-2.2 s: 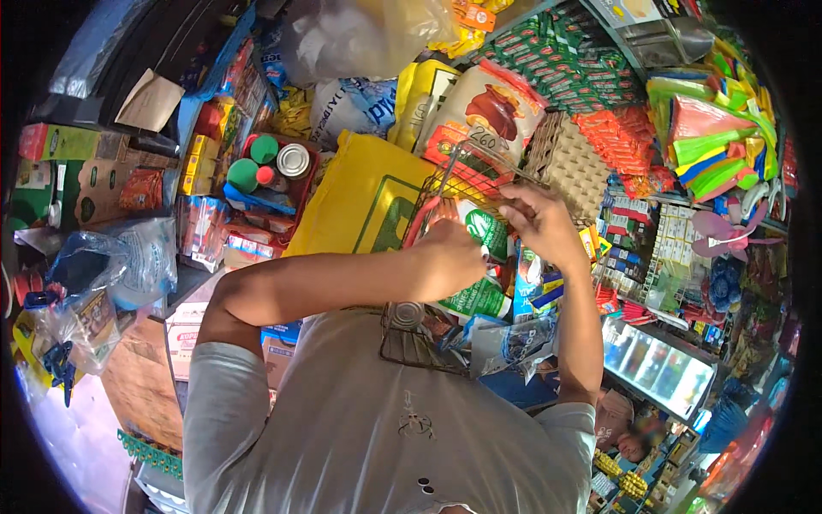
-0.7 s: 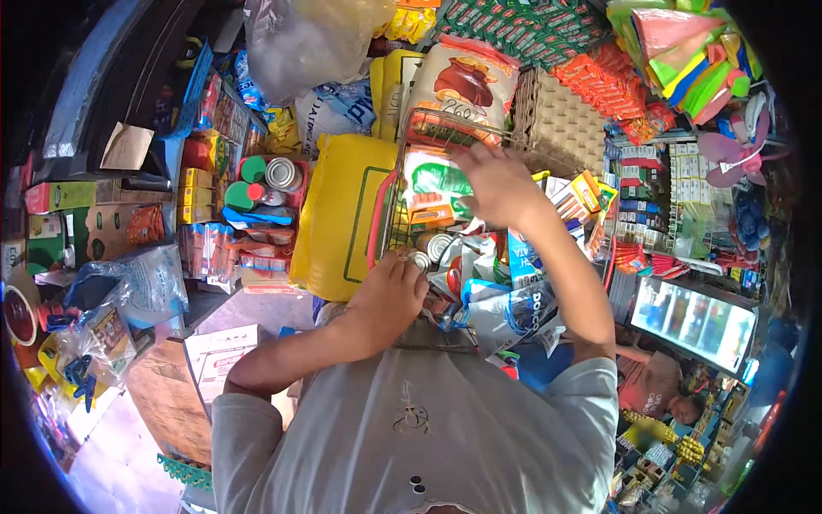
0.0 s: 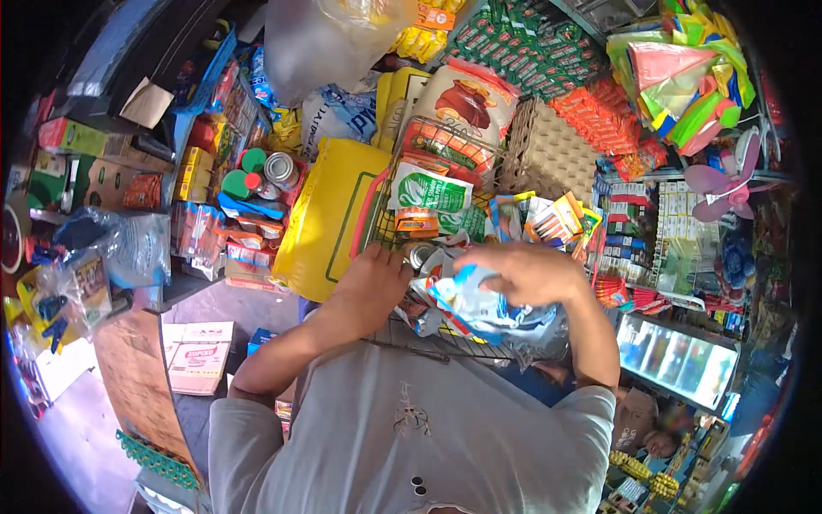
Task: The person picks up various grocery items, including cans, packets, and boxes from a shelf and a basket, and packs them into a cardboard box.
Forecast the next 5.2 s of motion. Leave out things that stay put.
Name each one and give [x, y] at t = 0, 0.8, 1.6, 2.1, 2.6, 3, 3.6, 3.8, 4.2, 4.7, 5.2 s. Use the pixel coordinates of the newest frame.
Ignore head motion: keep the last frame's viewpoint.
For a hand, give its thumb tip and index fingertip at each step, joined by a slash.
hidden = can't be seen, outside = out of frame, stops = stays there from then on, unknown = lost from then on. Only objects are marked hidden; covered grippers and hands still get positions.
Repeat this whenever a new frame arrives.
grey-blue Dorco razor pack: [498, 312] [453, 209] [449, 177] [460, 202] [460, 202] [460, 202] [460, 202] hidden hidden hidden hidden
blue and white coconut milk pouch: [447, 288] [406, 221] [428, 207] [432, 216] [432, 216] [508, 204] [433, 277] [433, 277] hidden hidden hidden
small orange-labelled can: hidden hidden hidden hidden [348, 345] [297, 408] [367, 434] [371, 451] [370, 425] [376, 426] [371, 420]
small orange-labelled can: hidden hidden hidden hidden [392, 296] [392, 296] [384, 281] [378, 283] [392, 273] [409, 281] [358, 489]
small orange-labelled can: hidden hidden hidden hidden hidden [413, 307] [390, 275] [389, 278] [386, 282] [383, 290] outside
left hand: [389, 289]/[395, 274] [378, 291]/[391, 271] [393, 276]/[402, 246] [380, 279]/[405, 247] [337, 364]/[358, 344] [309, 423]/[289, 403] [383, 441]/[361, 430] [386, 451]/[363, 449] [382, 425]/[363, 422] [385, 427]/[374, 423] [375, 418]/[365, 417]
right hand: [488, 288]/[458, 266] [469, 307]/[428, 275] [482, 225]/[469, 204] [446, 320]/[405, 292] [438, 305]/[408, 294] [578, 221]/[580, 190] [450, 250]/[402, 275] [443, 248]/[396, 274] [433, 239]/[400, 267] [449, 245]/[402, 262] [382, 490]/[341, 499]

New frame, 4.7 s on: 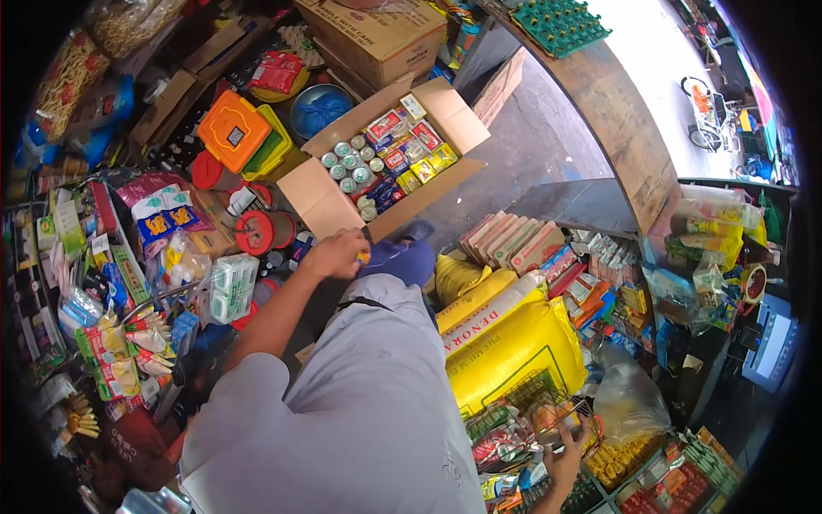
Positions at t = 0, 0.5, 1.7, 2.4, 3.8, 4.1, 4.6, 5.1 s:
small orange-labelled can: [362, 256] [341, 229] [338, 279] hidden [370, 183] [390, 163] [389, 185] [375, 193]
small orange-labelled can: [546, 421] [584, 400] [375, 196] hidden [382, 183] stops
small orange-labelled can: [569, 416] [619, 386] [383, 180] [374, 191] hidden hidden [367, 208] [361, 203]
left hand: [355, 266]/[366, 255] [344, 239]/[348, 225] [345, 290]/[336, 276] [365, 210]/[363, 199] [372, 203]/[372, 182] [385, 180]/[386, 154] [360, 163]/[365, 149] [360, 213]/[363, 203]
right hand: [550, 449]/[561, 424] [582, 429]/[610, 398] [388, 196]/[379, 188] [378, 203]/[375, 187] [383, 190]/[387, 186] [386, 166]/[393, 164] [383, 189]/[394, 181] [372, 200]/[378, 187]

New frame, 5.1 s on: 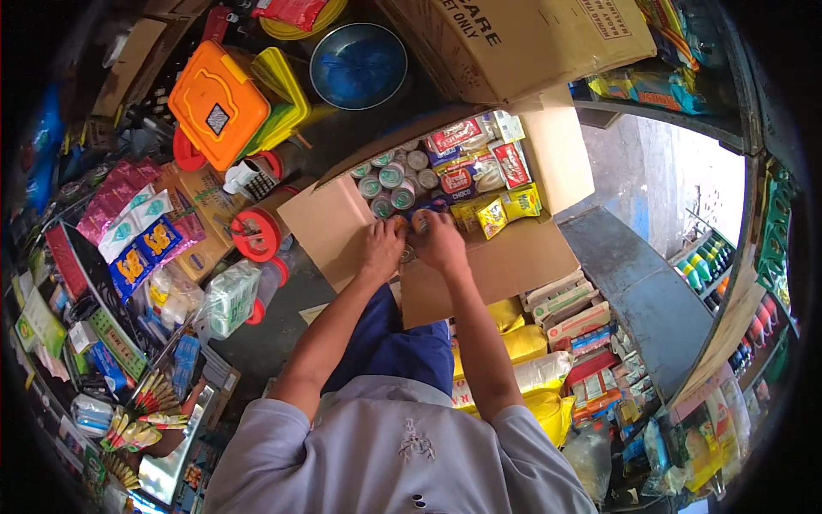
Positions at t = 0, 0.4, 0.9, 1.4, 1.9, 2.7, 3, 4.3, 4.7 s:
small orange-labelled can: [421, 222] [447, 224] [468, 228] [473, 230] [477, 229] [472, 226] [474, 228] hidden hidden
small orange-labelled can: [399, 227] [424, 219] [438, 211] [429, 219] [426, 218] [481, 201] [478, 202] hidden hidden
left hand: [396, 242]/[403, 227] [419, 238]/[425, 216] [437, 237]/[440, 209] [429, 240]/[431, 212] [429, 239]/[426, 210] [467, 240]/[461, 214] [453, 242]/[457, 223] unknown
right hand: [416, 235]/[427, 214] [441, 233]/[455, 214] [458, 247]/[470, 221] [471, 243]/[474, 218] [493, 232]/[483, 219] [483, 209]/[492, 193] [478, 214]/[487, 193] unknown

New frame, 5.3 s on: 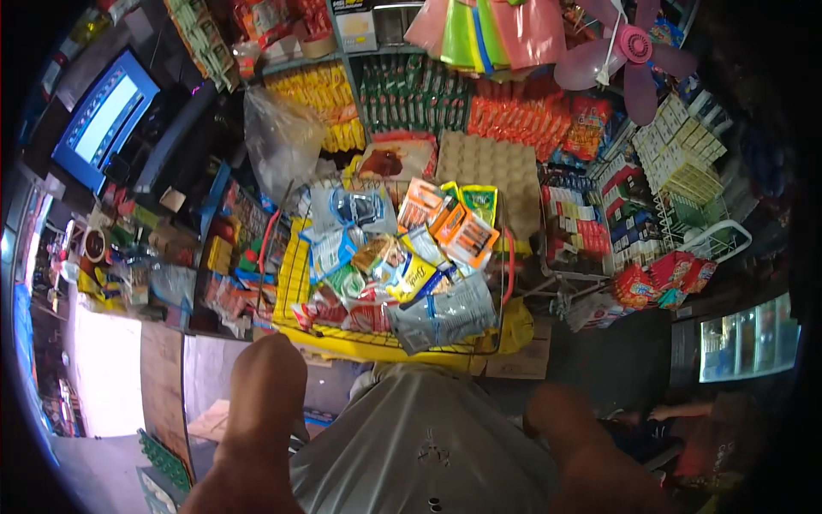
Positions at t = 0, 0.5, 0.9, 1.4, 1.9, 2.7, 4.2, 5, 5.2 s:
grey-blue Dorco razor pack: [355, 209] [376, 203] [387, 168] [545, 262] [536, 268] [539, 281] [473, 249] [553, 305] [540, 278]
blue and white coconut milk pouch: [333, 251] [333, 251] [333, 251] [338, 260] [338, 270] [338, 257] stops
orange battery blister pack: hidden hidden hidden hidden hidden hidden [396, 211] [539, 266] [530, 247]
orange battery blister pack: [467, 236] [461, 223] [443, 215] [460, 230] [460, 230] [460, 230] hidden hidden [454, 180]

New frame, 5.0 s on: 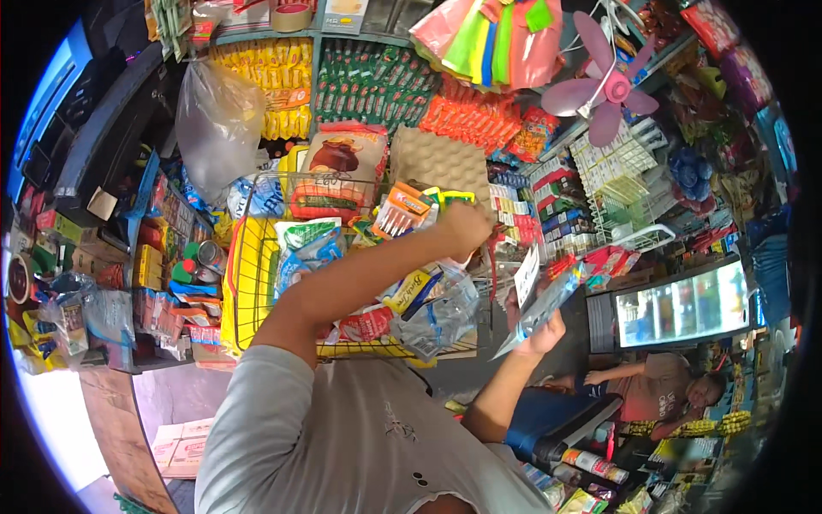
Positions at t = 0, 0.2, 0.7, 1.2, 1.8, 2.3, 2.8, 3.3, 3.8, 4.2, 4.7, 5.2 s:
grey-blue Dorco razor pack: [546, 307] [536, 286] [435, 277] [471, 249] [455, 276] [455, 276] [455, 276] [455, 276] [455, 276] [455, 276] [455, 276] hidden
orange battery blister pack: [527, 274] [521, 258] [399, 242] [308, 323] [285, 399] [301, 414] [294, 463] [308, 484] [300, 467] [305, 462] [288, 464] [262, 465]
orange battery blister pack: hidden [471, 200] [373, 248] [325, 297] [289, 376] [301, 397] [289, 456] [314, 491] [303, 474] [303, 464] [285, 465] [257, 472]
orange battery blister pack: [401, 212] [401, 212] [401, 212] [401, 212] [398, 220] [423, 258] [316, 502] [315, 513] [304, 495] [300, 468] [282, 465] [252, 485]
white-backed battery blister pack: hidden hidden hidden hidden hidden [388, 234] [388, 234] [388, 234] [388, 234] [388, 234] [394, 207] [297, 431]
left hand: [465, 248]/[472, 232] [484, 209]/[474, 196] [401, 266]/[400, 238] [292, 327]/[291, 290] [248, 407]/[271, 351] [259, 415]/[282, 383] [258, 474]/[258, 425] [289, 499]/[274, 447] [271, 476]/[271, 444] [292, 467]/[280, 452] [274, 466]/[264, 455] [248, 476]/[232, 465]
right hand: [558, 308]/[548, 280] [539, 289]/[526, 264] [448, 276]/[427, 256] [481, 244]/[492, 221] [405, 205]/[419, 179] [437, 215]/[445, 199] [339, 439]/[322, 394] [334, 480]/[314, 464] [318, 468]/[292, 452] [321, 422]/[309, 398] [416, 213]/[422, 192] [299, 413]/[279, 403]

